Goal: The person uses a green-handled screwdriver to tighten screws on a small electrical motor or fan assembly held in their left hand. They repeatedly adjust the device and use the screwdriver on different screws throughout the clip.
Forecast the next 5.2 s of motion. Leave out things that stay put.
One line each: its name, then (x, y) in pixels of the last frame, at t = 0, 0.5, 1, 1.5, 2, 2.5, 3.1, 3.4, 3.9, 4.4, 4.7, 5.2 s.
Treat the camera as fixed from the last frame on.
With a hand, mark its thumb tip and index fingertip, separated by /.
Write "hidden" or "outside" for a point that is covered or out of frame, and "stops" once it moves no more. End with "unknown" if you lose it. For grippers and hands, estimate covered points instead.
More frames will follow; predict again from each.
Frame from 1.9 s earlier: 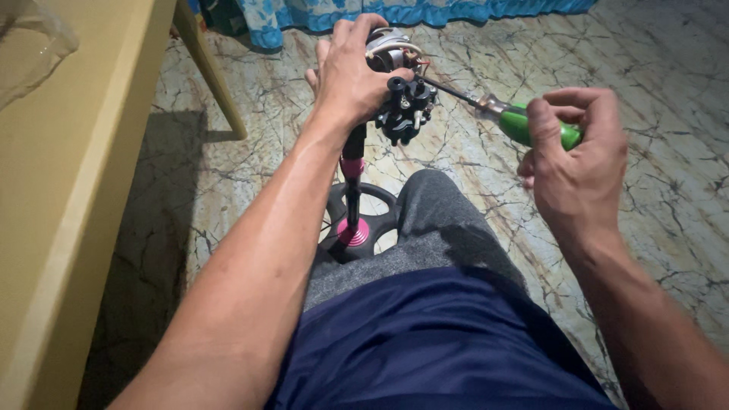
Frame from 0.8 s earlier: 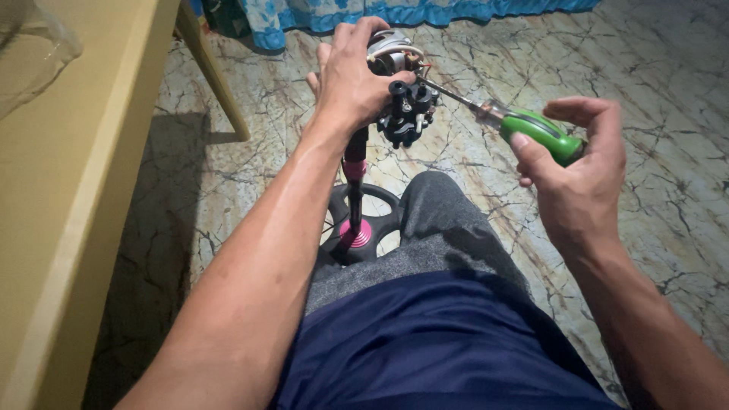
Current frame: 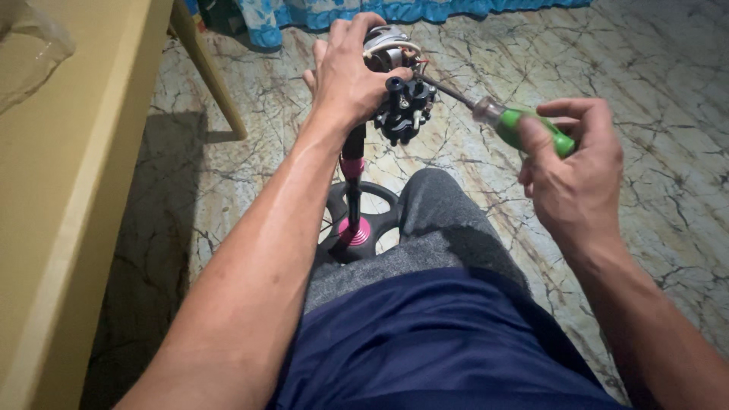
long green-handled screwdriver: (501, 118) (501, 119) (495, 126) (489, 123) (507, 126) (444, 89) (440, 95) (440, 98) (466, 142) (461, 154) (461, 152) (466, 143)
left hand: (406, 79)/(381, 27) (405, 86)/(381, 28) (403, 85)/(378, 27) (399, 89)/(379, 33) (399, 90)/(381, 31) (401, 90)/(384, 27) (403, 92)/(387, 28) (401, 93)/(383, 31) stops
right hand: (525, 123)/(544, 111) (521, 121)/(536, 116) (500, 140)/(520, 121) (510, 127)/(504, 139) (486, 138)/(491, 143) (421, 110)/(419, 85) (422, 119)/(417, 91) (420, 119)/(417, 106) (453, 165)/(456, 149) (453, 179)/(467, 152) (453, 176)/(465, 149) (459, 168)/(481, 147)

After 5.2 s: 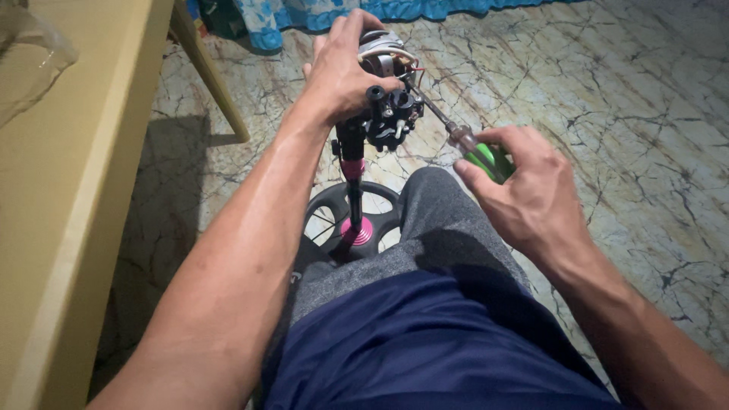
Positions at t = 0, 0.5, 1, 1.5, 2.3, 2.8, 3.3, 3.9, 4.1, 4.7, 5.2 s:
long green-handled screwdriver: (466, 141) (467, 142) (464, 142) (462, 144) (467, 144) (466, 140) (465, 137) (463, 139) (462, 141) (479, 145) (344, 129)
stand fan with exposed motor: (383, 88) (383, 89) (381, 92) (383, 93) (387, 94) (384, 92) (384, 89) (381, 90) (383, 93) (373, 89) (347, 80)
left hand: (397, 92)/(377, 33) (396, 93)/(376, 36) (394, 94)/(373, 34) (398, 96)/(375, 37) (401, 97)/(377, 38) (397, 95)/(374, 38) (399, 95)/(375, 37) (397, 93)/(374, 38) (397, 92)/(374, 35) (376, 65)/(344, 14) (240, 82)/(263, 89)
right hand: (459, 167)/(481, 145) (469, 171)/(484, 148) (486, 139)/(473, 150) (459, 153)/(472, 146) (468, 170)/(468, 162) (474, 135)/(462, 155) (462, 142)/(470, 147) (470, 130)/(458, 152) (467, 138)/(460, 162) (463, 144)/(463, 151) (329, 130)/(332, 142)

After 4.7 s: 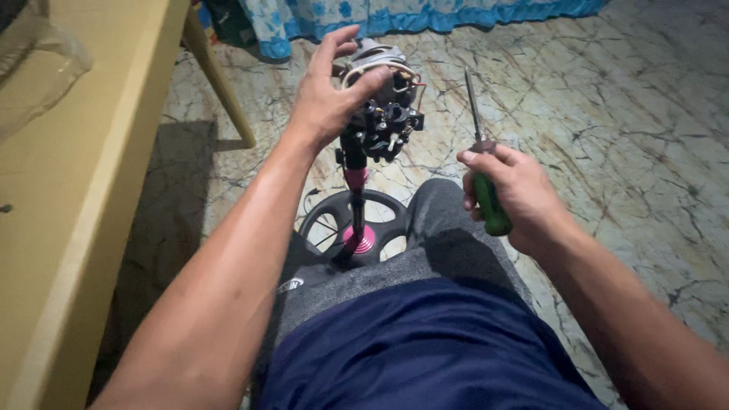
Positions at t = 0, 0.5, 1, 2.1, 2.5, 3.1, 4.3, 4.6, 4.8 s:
long green-handled screwdriver: (483, 157) (350, 140) (183, 198) outside outside (34, 344) (326, 219) (337, 219) (352, 220)
stand fan with exposed motor: (379, 100) (352, 95) (352, 95) (352, 95) (352, 95) (352, 95) (352, 95) (352, 95) (356, 103)
black capacitor with red wires: (417, 121) (417, 121) (417, 121) (417, 121) (417, 121) (417, 121) (417, 121) (395, 139) (392, 138)
left hand: (382, 77)/(353, 28) (250, 92)/(273, 99) (142, 162)/(168, 162) outside outside outside/(1, 296) (326, 172)/(326, 178) (347, 178)/(346, 180) (371, 175)/(372, 175)
right hand: (466, 156)/(467, 163) (336, 141)/(338, 152) (175, 209)/(187, 210) outside outside (35, 257)/(51, 262) (412, 145)/(410, 143) (409, 142)/(397, 135) (406, 138)/(401, 138)

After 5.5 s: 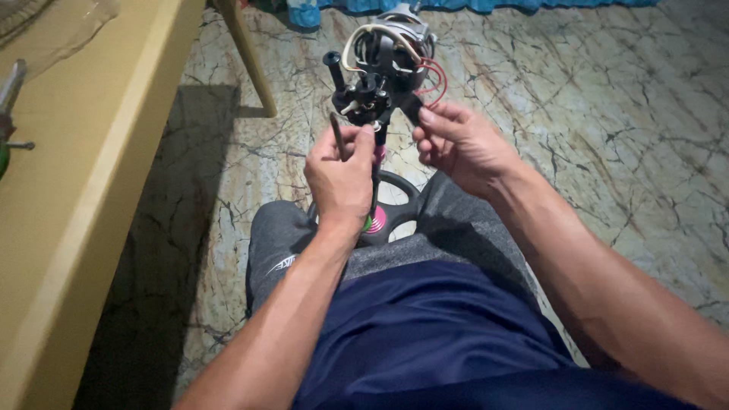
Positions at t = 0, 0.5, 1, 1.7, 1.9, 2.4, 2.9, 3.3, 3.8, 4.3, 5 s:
long green-handled screwdriver: (352, 177) (380, 169) (381, 168) (363, 154) (329, 177) (298, 130) (325, 147) (333, 151) stops
stand fan with exposed motor: (384, 71) (373, 75) (375, 67) (372, 73) (366, 72) (369, 72) (379, 81) stops
black capacitor with red wires: (413, 110) (407, 115) (406, 120) (397, 122) (401, 125) (413, 124) (419, 121) (412, 115) (407, 109) (404, 105) (398, 118)
left hand: (368, 131)/(367, 135) (413, 129)/(403, 103) (424, 131)/(402, 118) (401, 139)/(384, 112) (347, 120)/(339, 110) (300, 68)/(321, 72) (319, 77)/(352, 87) (353, 94)/(357, 97) stops
right hand: (427, 113)/(423, 115) (423, 127)/(404, 133) (434, 135)/(429, 140) (402, 128)/(402, 132) (410, 121)/(406, 130) (424, 120)/(422, 130) (428, 116)/(423, 124) (424, 110)/(419, 119) (417, 101)/(413, 114) (417, 96)/(406, 116) (407, 118)/(401, 111)

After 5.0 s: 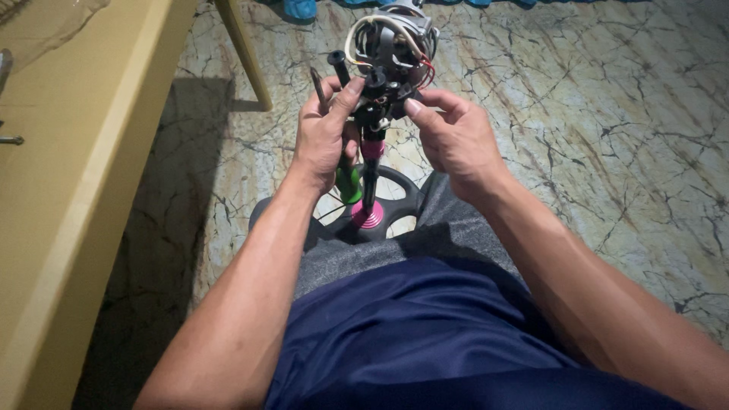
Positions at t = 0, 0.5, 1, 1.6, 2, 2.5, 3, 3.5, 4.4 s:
long green-handled screwdriver: (336, 140) (333, 137) (334, 136) (343, 140) (342, 142) (346, 143) (362, 174) (401, 149) (399, 145)
black capacitor with red wires: (403, 107) (402, 120) (402, 118) (417, 96) (420, 96) (422, 101) (442, 105) (440, 110) (437, 114)
left hand: (355, 85)/(361, 88) (361, 88)/(356, 72) (371, 97)/(357, 73) (387, 106)/(374, 78) (388, 106)/(375, 76) (388, 101)/(374, 75) (385, 136)/(381, 134) (429, 109)/(429, 105) (421, 107)/(416, 109)
right hand: (413, 106)/(406, 100) (407, 126)/(404, 112) (407, 125)/(401, 113) (420, 97)/(416, 92) (425, 98)/(426, 86) (424, 98)/(425, 86) (454, 107)/(442, 98) (450, 114)/(437, 105) (460, 139)/(449, 140)

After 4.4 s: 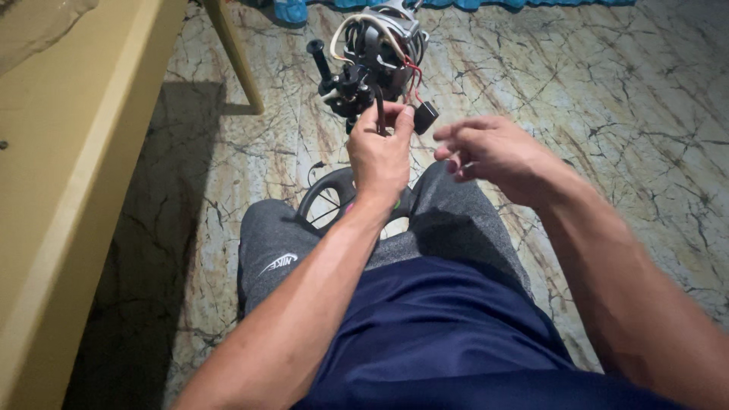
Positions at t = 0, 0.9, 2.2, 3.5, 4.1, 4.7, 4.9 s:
long green-handled screwdriver: (387, 148) (387, 155) (386, 161) (375, 166) (373, 169) (389, 151) (389, 149)
black capacitor with red wires: (424, 117) (420, 114) (418, 124) (408, 125) (390, 125) (381, 103) (379, 103)
left hand: (408, 110)/(404, 112) (412, 112)/(412, 112) (407, 119)/(407, 112) (398, 117)/(394, 109) (379, 115)/(381, 112) (367, 96)/(370, 95) (366, 95)/(369, 97)
right hand: (447, 141)/(437, 142) (429, 109)/(424, 110) (415, 115)/(413, 105) (406, 108)/(402, 104) (404, 120)/(392, 94) (398, 44)/(413, 47) (386, 38)/(394, 58)

